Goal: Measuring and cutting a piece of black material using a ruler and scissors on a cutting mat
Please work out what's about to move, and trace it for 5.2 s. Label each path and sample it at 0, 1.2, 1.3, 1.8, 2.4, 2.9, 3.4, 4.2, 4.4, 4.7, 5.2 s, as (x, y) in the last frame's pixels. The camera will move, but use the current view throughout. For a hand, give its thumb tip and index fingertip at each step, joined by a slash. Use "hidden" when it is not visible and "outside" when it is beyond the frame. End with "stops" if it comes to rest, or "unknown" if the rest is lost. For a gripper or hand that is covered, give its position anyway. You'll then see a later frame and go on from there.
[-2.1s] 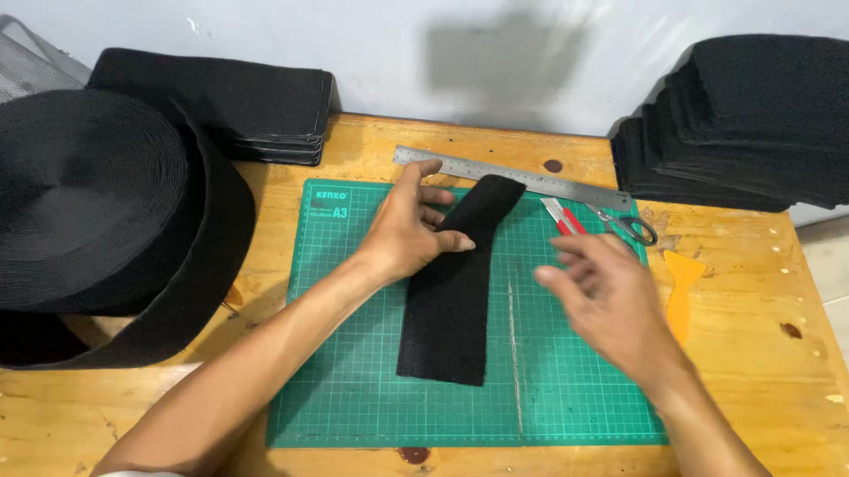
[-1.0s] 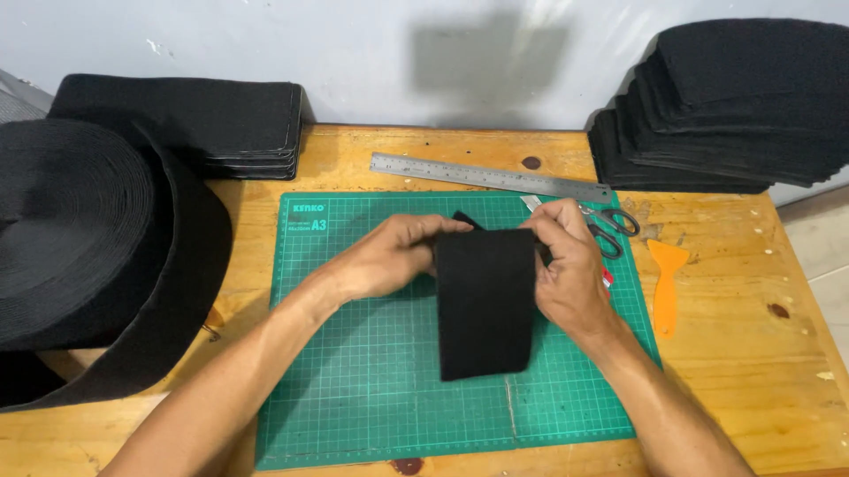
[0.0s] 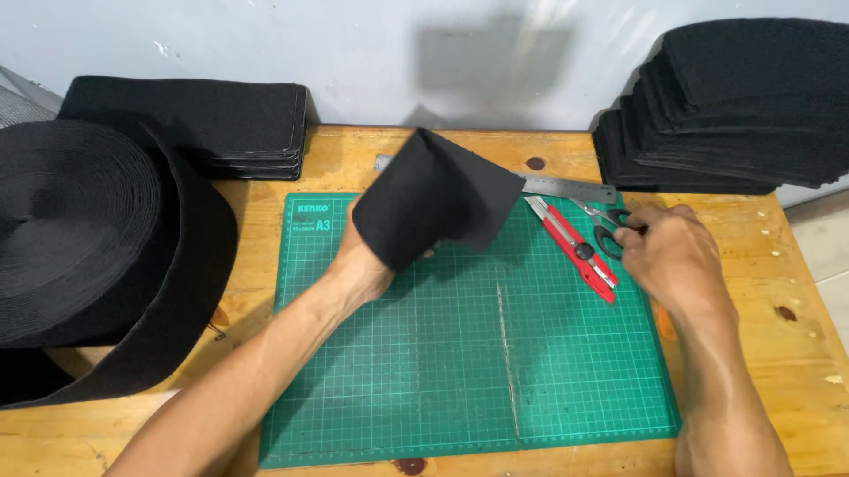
black fabric strip: (435, 196) (462, 229) (455, 202) (408, 231) (387, 164) (387, 164) (390, 171) (395, 173) (398, 174) stops
black-handled scissors: (601, 221) (547, 217) (555, 213) (524, 212) (501, 235) (493, 243) stops
left hand: (418, 214)/(414, 209) (440, 213)/(441, 213) (385, 180)/(436, 222) (495, 252)/(489, 262) (465, 179)/(455, 176) (467, 180)/(462, 172) (474, 186)/(467, 173) (481, 191)/(472, 174) (479, 195)/(471, 177) (483, 202)/(474, 183) (484, 208)/(473, 187)
right hand: (622, 231)/(628, 221) (521, 248)/(553, 223) (527, 244)/(559, 220) (501, 245)/(527, 212) (493, 253)/(486, 271) (489, 266)/(483, 283) (484, 260)/(480, 278) (483, 264)/(482, 283) (482, 264)/(483, 283) stops

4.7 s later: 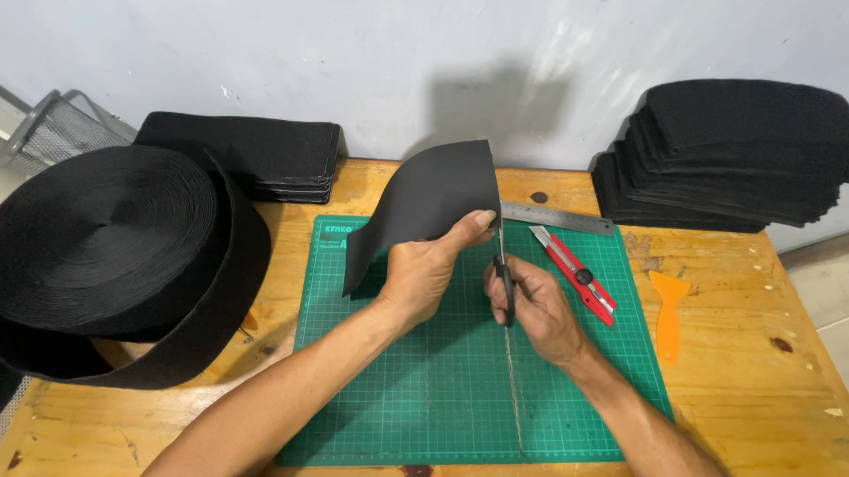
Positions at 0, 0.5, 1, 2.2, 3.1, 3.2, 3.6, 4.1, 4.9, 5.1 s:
black fabric strip: (419, 201) (420, 203) (419, 205) (424, 236) (434, 284) (434, 289) (413, 273) (404, 260) (410, 269) (411, 271)
black-handled scissors: (503, 262) (503, 262) (504, 262) (555, 233) (536, 248) (531, 254) (528, 255) (496, 281) stops
left hand: (490, 224)/(483, 208) (491, 230)/(482, 212) (490, 231)/(482, 210) (513, 250)/(502, 258) (486, 252)/(481, 197) (491, 262)/(492, 206) (468, 239)/(463, 238) (450, 215)/(442, 218) (460, 222)/(457, 226) (465, 226)/(462, 230)
right hand: (492, 280)/(490, 298) (494, 280)/(494, 299) (490, 281)/(492, 299) (529, 243)/(522, 248) (508, 282)/(519, 261) (507, 285)/(518, 262) (512, 277)/(512, 276) (491, 307)/(497, 319) stops

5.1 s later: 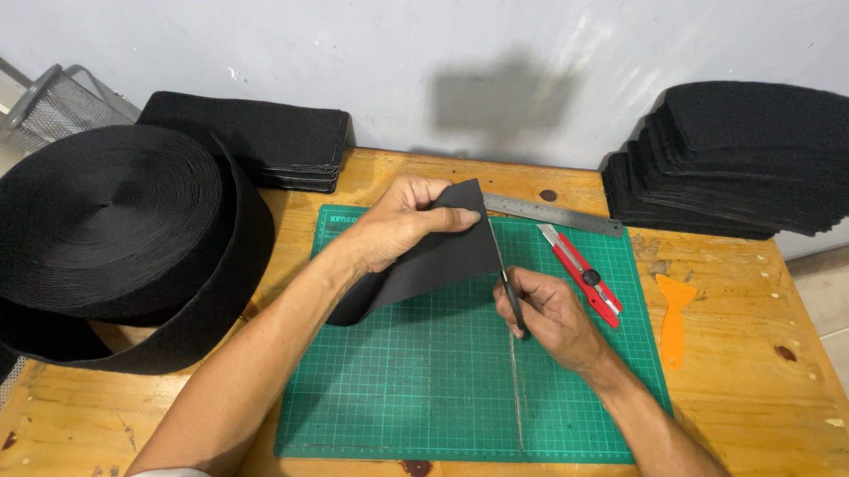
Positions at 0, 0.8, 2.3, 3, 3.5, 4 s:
black fabric strip: (419, 264) (422, 268) (427, 275) (432, 288) stops
left hand: (476, 219)/(473, 223) (479, 226)/(477, 227) (486, 216)/(482, 230) (491, 226)/(490, 232) stops

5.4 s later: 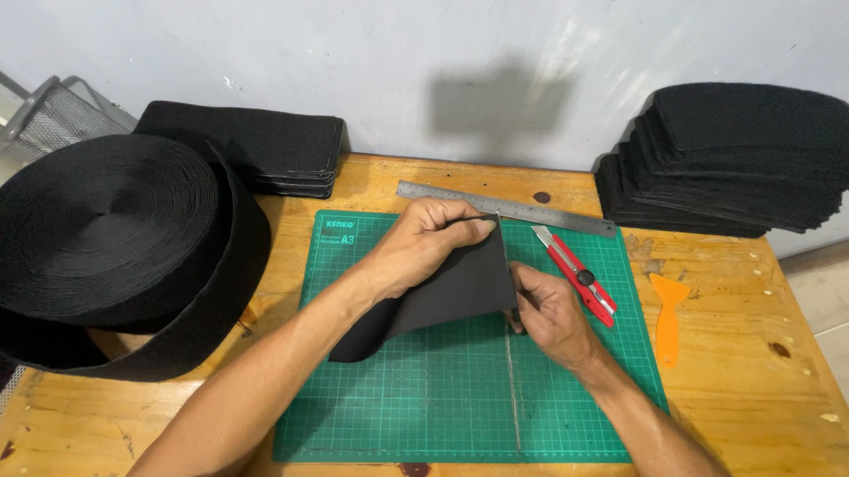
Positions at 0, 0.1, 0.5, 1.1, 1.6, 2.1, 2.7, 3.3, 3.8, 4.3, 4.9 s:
black fabric strip: (428, 294) (428, 294) (429, 294) (429, 293) (429, 296) (425, 305) (429, 315) (424, 277) (429, 282) (426, 292) (433, 293)
black-handled scissors: (508, 269) (510, 270) (508, 269) (507, 268) (508, 270) (545, 256) (543, 246) (510, 275) (516, 272) (535, 266) (548, 257)
left hand: (485, 228)/(494, 238) (482, 226)/(490, 237) (481, 225)/(489, 237) (482, 222)/(487, 235) (488, 229)/(494, 241) (489, 246)/(492, 258) (488, 255)/(487, 266) (472, 216)/(469, 226) (476, 222)/(475, 232) (482, 237)/(481, 245) (498, 273)/(479, 223)
right hand: (499, 292)/(500, 310) (504, 294)/(504, 308) (503, 290)/(504, 309) (495, 301)/(502, 312) (496, 295)/(504, 310) (521, 270)/(520, 253) (522, 263)/(539, 248) (501, 301)/(501, 309) (506, 296)/(507, 308) (522, 276)/(513, 287) (526, 273)/(536, 256)

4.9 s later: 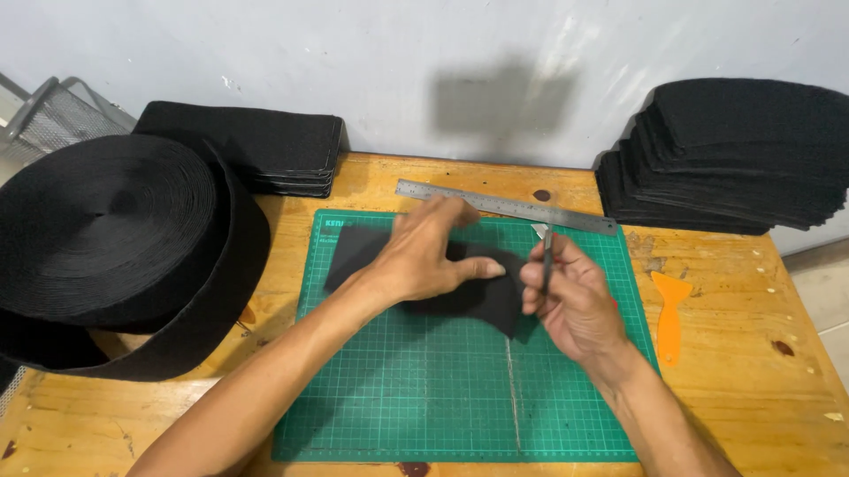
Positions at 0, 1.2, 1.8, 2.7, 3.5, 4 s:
black fabric strip: (431, 291) (463, 213) (435, 171) (444, 184) (453, 193) (454, 195)
black-handled scissors: (547, 254) (547, 243) (517, 264) stops
left hand: (496, 271)/(477, 220) (491, 221)/(472, 192) (461, 200)/(428, 161) (471, 208)/(443, 172) (486, 223)/(458, 183) (485, 224)/(460, 186)
right hand: (525, 270)/(534, 254) (525, 269)/(532, 257) (509, 287)/(507, 302) (506, 289)/(510, 309) stops

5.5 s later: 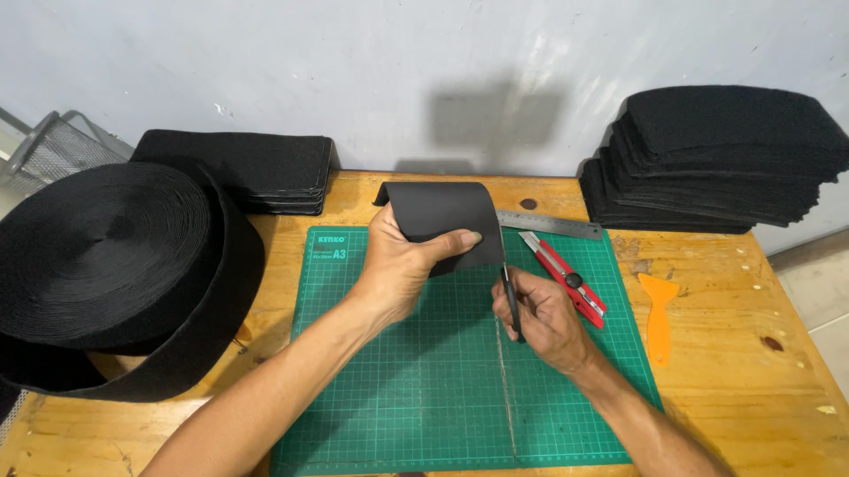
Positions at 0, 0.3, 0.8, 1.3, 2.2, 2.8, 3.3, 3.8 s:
left hand: (475, 236)/(451, 203) (477, 238)/(453, 205) (475, 238)/(451, 205) (479, 241)/(456, 209) (475, 238)/(453, 207) (473, 236)/(451, 202) (476, 243)/(454, 208) (481, 255)/(461, 216)

